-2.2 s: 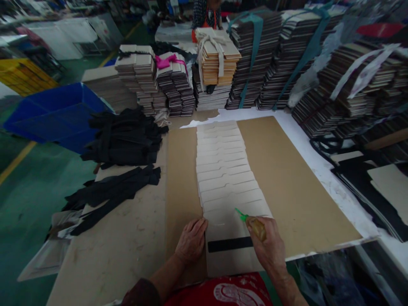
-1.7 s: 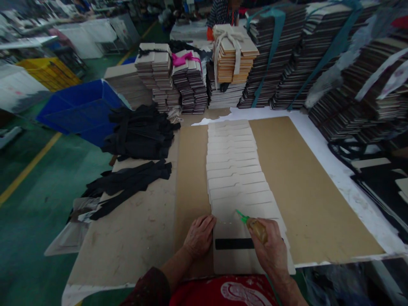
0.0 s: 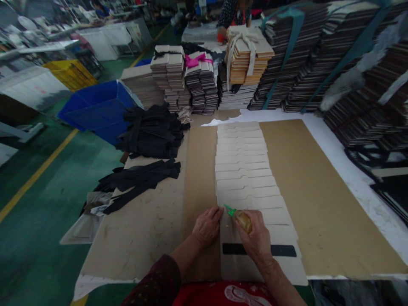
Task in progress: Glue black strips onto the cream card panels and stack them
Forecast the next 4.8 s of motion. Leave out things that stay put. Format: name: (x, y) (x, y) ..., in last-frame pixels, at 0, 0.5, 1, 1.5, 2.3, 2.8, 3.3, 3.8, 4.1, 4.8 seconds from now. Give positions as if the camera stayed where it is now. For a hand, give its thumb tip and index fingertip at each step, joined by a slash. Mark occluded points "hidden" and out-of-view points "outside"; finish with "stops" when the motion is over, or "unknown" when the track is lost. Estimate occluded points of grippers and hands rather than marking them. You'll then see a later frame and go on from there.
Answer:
amber glue bottle with green nozzle: (242, 219) (244, 222) (253, 219) (271, 218) (276, 217) (295, 216) (289, 219) (298, 204) (289, 203) (275, 204)
right hand: (240, 221)/(243, 213) (242, 223)/(245, 214) (251, 220)/(253, 213) (267, 218)/(272, 212) (275, 217)/(278, 212) (291, 215)/(297, 212) (286, 217)/(291, 213) (293, 203)/(302, 200) (287, 203)/(292, 199) (272, 205)/(276, 199)

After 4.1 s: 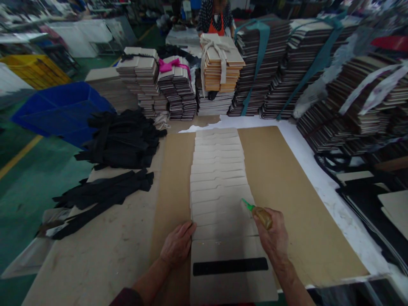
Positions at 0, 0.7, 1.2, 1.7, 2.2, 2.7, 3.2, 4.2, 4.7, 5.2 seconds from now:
amber glue bottle with green nozzle: (261, 215) (247, 217) (240, 219) (223, 222) (208, 223) (247, 217) (236, 213) (213, 205) (226, 203) (238, 203)
left hand: (188, 237)/(196, 225) (189, 238)/(196, 226) (190, 239)/(197, 226) (192, 240)/(198, 226) (194, 240)/(199, 226) (191, 240)/(199, 226) (192, 215)/(195, 206) (193, 214)/(196, 202) stops
right hand: (258, 216)/(264, 210) (244, 219)/(248, 212) (238, 221)/(242, 213) (222, 224)/(225, 216) (206, 225)/(208, 216) (242, 218)/(250, 211) (232, 212)/(240, 207) (211, 206)/(214, 199) (223, 204)/(227, 198) (234, 203)/(238, 197)

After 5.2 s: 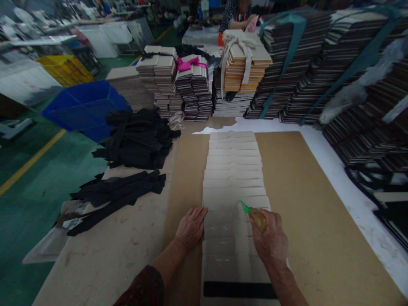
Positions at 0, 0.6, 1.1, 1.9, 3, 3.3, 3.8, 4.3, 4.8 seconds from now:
amber glue bottle with green nozzle: (257, 218) (276, 218) (284, 218) hidden (248, 204) (233, 204) (227, 203) (230, 197) (223, 191)
left hand: (202, 220)/(207, 209) (201, 219)/(207, 209) (201, 219)/(207, 208) (201, 219)/(207, 209) (203, 220)/(208, 209) (203, 221)/(208, 210) (205, 222)/(209, 210) (199, 211)/(204, 203) (204, 197)/(206, 188)
right hand: (253, 218)/(257, 211) (271, 217)/(277, 212) (280, 218)/(287, 213) unknown

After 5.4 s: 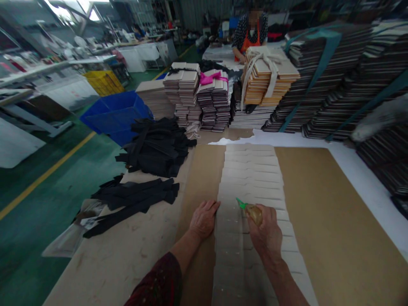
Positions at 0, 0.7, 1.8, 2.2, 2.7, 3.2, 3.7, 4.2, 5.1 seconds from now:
amber glue bottle with green nozzle: (253, 212) (262, 216) (301, 222) (289, 222) (299, 210) (279, 204) (260, 200) (250, 198) (241, 198)
right hand: (248, 212)/(252, 206) (259, 216)/(263, 210) (297, 221)/(304, 217) (285, 221)/(292, 217) (294, 208)/(304, 207) (275, 204)/(283, 200) (259, 200)/(264, 195) (246, 197)/(250, 192) (238, 198)/(245, 193)

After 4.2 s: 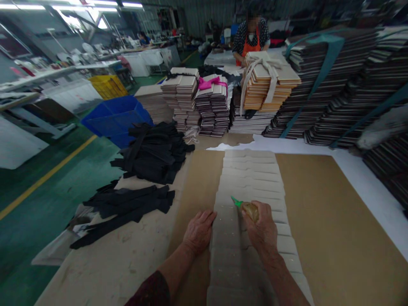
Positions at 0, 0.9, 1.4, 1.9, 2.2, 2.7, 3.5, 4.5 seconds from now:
amber glue bottle with green nozzle: (249, 210) (239, 210) (265, 215) (237, 200) (235, 200) (247, 201) (258, 203) (278, 205)
left hand: (209, 225)/(217, 214) (210, 224)/(217, 214) (214, 199)/(219, 195) (217, 199)/(221, 193) (217, 198)/(221, 193) stops
right hand: (244, 210)/(249, 204) (236, 210)/(243, 205) (259, 213)/(271, 210) (234, 200)/(239, 194) (233, 200)/(237, 194) (243, 200)/(248, 195) (256, 202)/(262, 198) (275, 203)/(282, 201)

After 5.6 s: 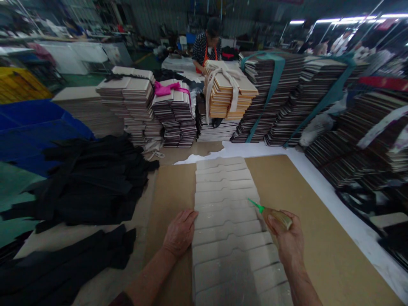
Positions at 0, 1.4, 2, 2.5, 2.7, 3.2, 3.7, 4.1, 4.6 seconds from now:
amber glue bottle with green nozzle: (275, 218) (246, 205) (229, 205) (210, 208) (216, 203) (215, 195) (216, 195) (228, 195) (235, 194)
left hand: (191, 221)/(198, 213) (192, 222)/(198, 214) (193, 223)/(199, 214) (193, 222)/(199, 214) (193, 223)/(200, 215) (197, 199)/(199, 191) stops
right hand: (271, 213)/(279, 212) (243, 205)/(250, 199) (227, 205)/(231, 198) (209, 209)/(212, 201) (212, 203)/(219, 195) (213, 194)/(216, 188) (214, 195)/(218, 188) (227, 194)/(230, 189) (234, 193)/(238, 189)

